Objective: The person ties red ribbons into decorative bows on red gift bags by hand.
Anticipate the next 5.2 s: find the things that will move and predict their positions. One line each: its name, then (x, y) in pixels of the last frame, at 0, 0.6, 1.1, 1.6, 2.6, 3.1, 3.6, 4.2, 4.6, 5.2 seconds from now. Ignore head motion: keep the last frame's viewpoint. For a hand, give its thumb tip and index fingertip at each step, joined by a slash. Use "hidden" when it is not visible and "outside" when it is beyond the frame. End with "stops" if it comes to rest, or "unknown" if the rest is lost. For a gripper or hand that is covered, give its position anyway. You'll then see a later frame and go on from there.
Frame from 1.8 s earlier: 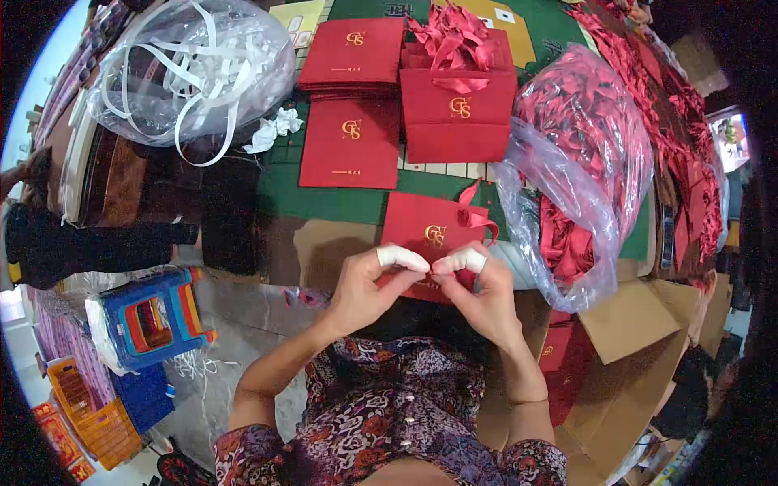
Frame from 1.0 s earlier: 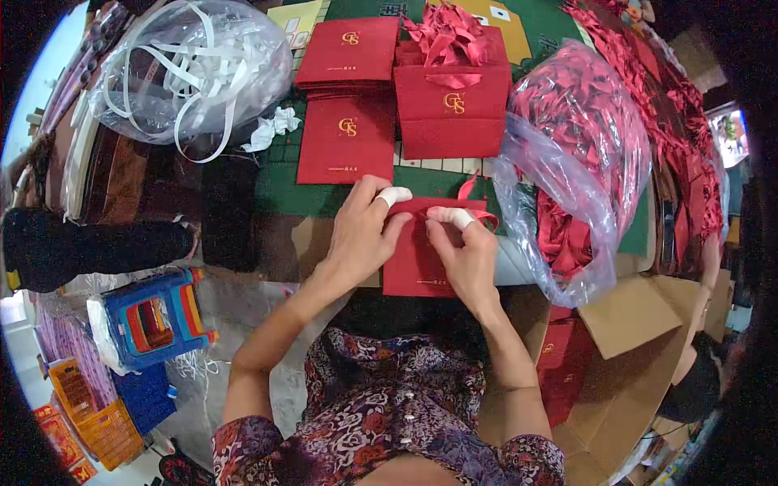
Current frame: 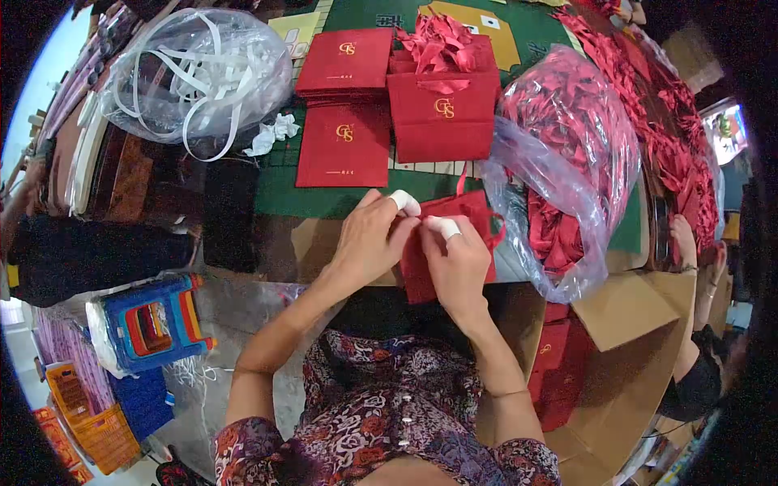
red gift bag with gold logo: (425, 249) (438, 274) (439, 274) (436, 275) (437, 269) (441, 272) (408, 268) (436, 245) (436, 257) (429, 262)
red satin ribbon: (497, 231) (463, 263) (465, 268) (446, 247) (453, 261) (469, 204) (443, 224) (380, 220) stops
left hand: (412, 222)/(410, 211) (421, 242)/(423, 228) (426, 243)/(424, 233) (404, 234)/(401, 222) (440, 209)/(438, 202) (420, 281)/(407, 219) (406, 287)/(387, 226) (427, 290)/(438, 247) (428, 249)/(432, 221) (428, 235)/(424, 204)
right hand: (428, 230)/(432, 219) (437, 221)/(439, 218) (429, 229)/(429, 231) (467, 174)/(468, 181) (451, 206)/(444, 199) (492, 154)/(485, 151) (434, 229)/(447, 190) (503, 228)/(504, 208) (543, 210)/(545, 201) (453, 231)/(460, 223)

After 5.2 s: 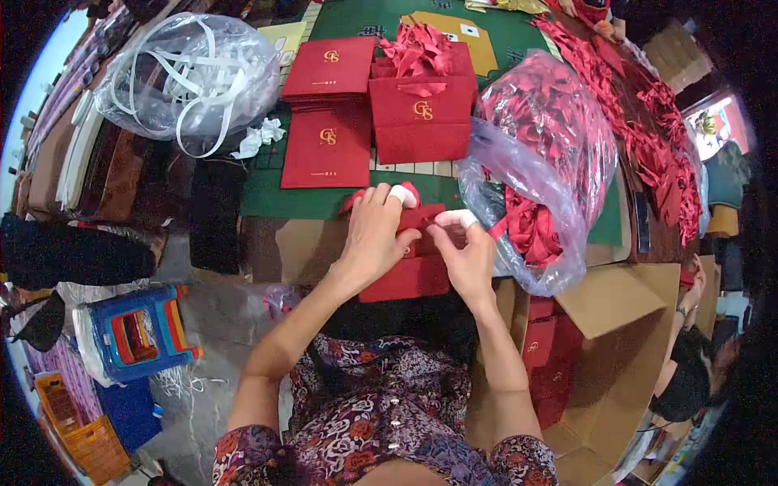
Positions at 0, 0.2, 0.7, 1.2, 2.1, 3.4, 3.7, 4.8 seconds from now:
red gift bag with gold logo: (411, 258) (410, 261) (417, 258) (414, 263) (404, 255) (390, 260) (384, 258) (417, 261)
red satin ribbon: (498, 227) (498, 226) (498, 220) (496, 222) (492, 226) (479, 230) (477, 232) (473, 251)
left hand: (410, 232)/(405, 201) (410, 231)/(408, 205) (412, 232)/(414, 218) (406, 233)/(411, 223) (402, 221)/(397, 202) (386, 225)/(383, 217) (362, 222)/(362, 207) (402, 249)/(405, 236)
right hand: (434, 227)/(440, 219) (432, 226)/(441, 224) (428, 228)/(437, 229) (425, 238)/(436, 238) (442, 243)/(448, 228) (424, 247)/(427, 236) (423, 248)/(430, 236) (441, 233)/(445, 226)

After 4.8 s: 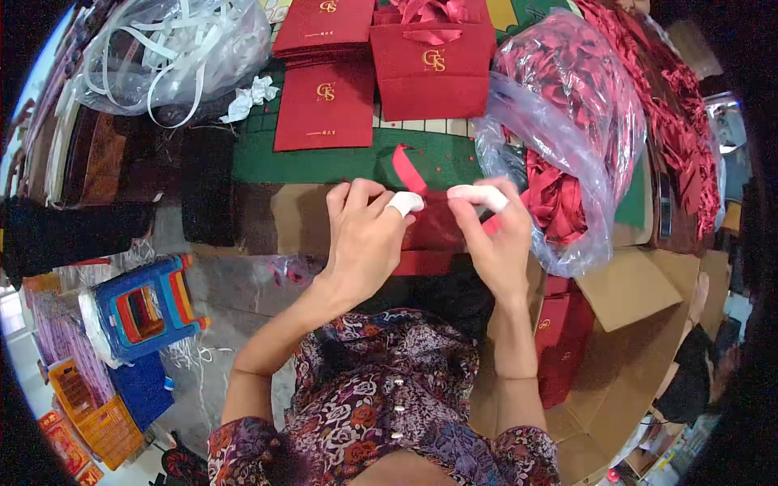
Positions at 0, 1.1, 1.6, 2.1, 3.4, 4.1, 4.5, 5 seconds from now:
red gift bag with gold logo: (425, 233) (414, 230) (415, 230) (415, 228) (407, 237) (415, 225) (409, 219) (409, 219)
red satin ribbon: (491, 225) (481, 218) (459, 219) (489, 219) (448, 232) (451, 217) (449, 217) (443, 206)
left hand: (408, 219)/(413, 204) (399, 203)/(402, 192) (404, 204)/(405, 194) (405, 206)/(407, 198) (394, 215)/(411, 211) (429, 165)/(417, 143) (413, 142)/(409, 130) (399, 135)/(397, 130)
right hand: (454, 202)/(459, 194) (453, 205)/(461, 192) (447, 220)/(461, 214) (423, 260)/(422, 257) (431, 180)/(426, 173) (436, 148)/(432, 143) (439, 148)/(437, 142) (434, 144)/(437, 139)

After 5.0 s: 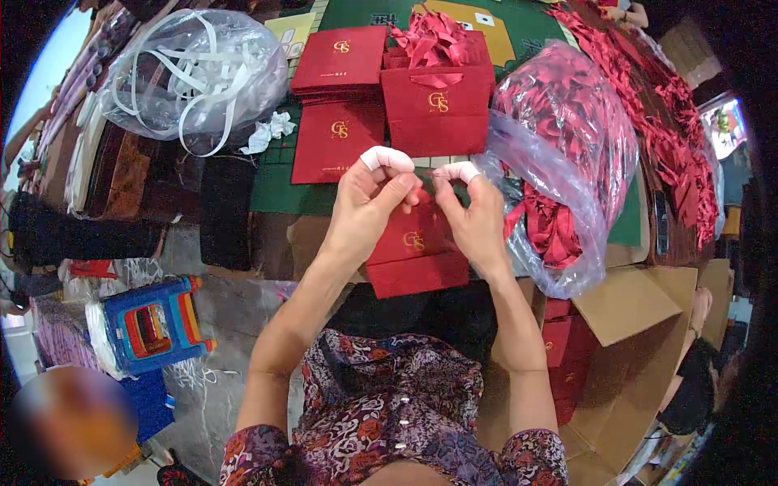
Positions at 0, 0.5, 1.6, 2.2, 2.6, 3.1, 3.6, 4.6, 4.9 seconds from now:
red gift bag with gold logo: (416, 249) (416, 249) (416, 249) (422, 257) (416, 260) (410, 251) (399, 260) stops
red satin ribbon: (447, 237) (448, 217) (461, 214) (453, 228) (444, 228) (461, 224) (437, 257) (415, 237) (420, 242)
left hand: (408, 174)/(407, 169) (373, 177)/(363, 175) (213, 303)/(214, 295) (425, 215)/(427, 193) (417, 222)/(419, 206) (401, 219)/(400, 197) (425, 297)/(430, 287) (390, 273)/(400, 271) (390, 276)/(406, 273)
right hand: (439, 181)/(442, 176) (453, 180)/(456, 179) (459, 177)/(456, 171) (450, 177)/(447, 172) (458, 164)/(458, 162) (469, 233)/(472, 225) (428, 210)/(418, 205) (429, 284)/(441, 262) (395, 310)/(387, 303)

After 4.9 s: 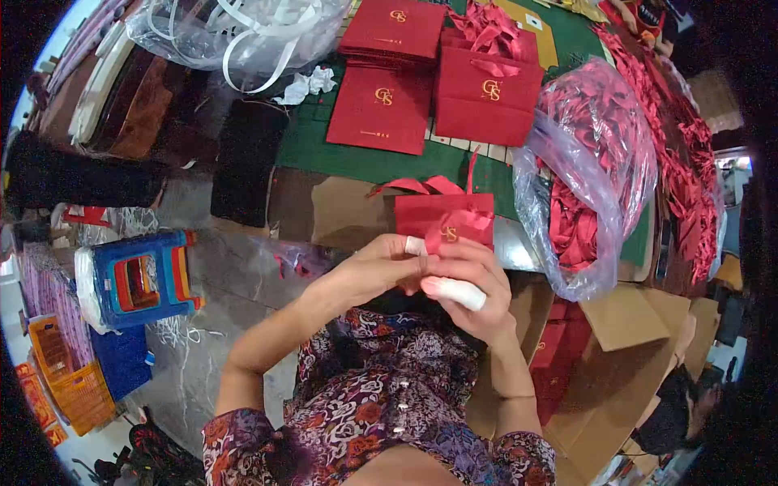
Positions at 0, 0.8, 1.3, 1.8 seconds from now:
red gift bag with gold logo: (444, 231) (427, 240) (424, 243) (431, 243)
red satin ribbon: (462, 221) (484, 221) (481, 217) (487, 218)
left hand: (423, 251)/(438, 250) (411, 218)/(412, 201) (405, 212)/(408, 203) (419, 220)/(417, 210)
right hand: (428, 286)/(425, 277) (431, 220)/(437, 212) stops

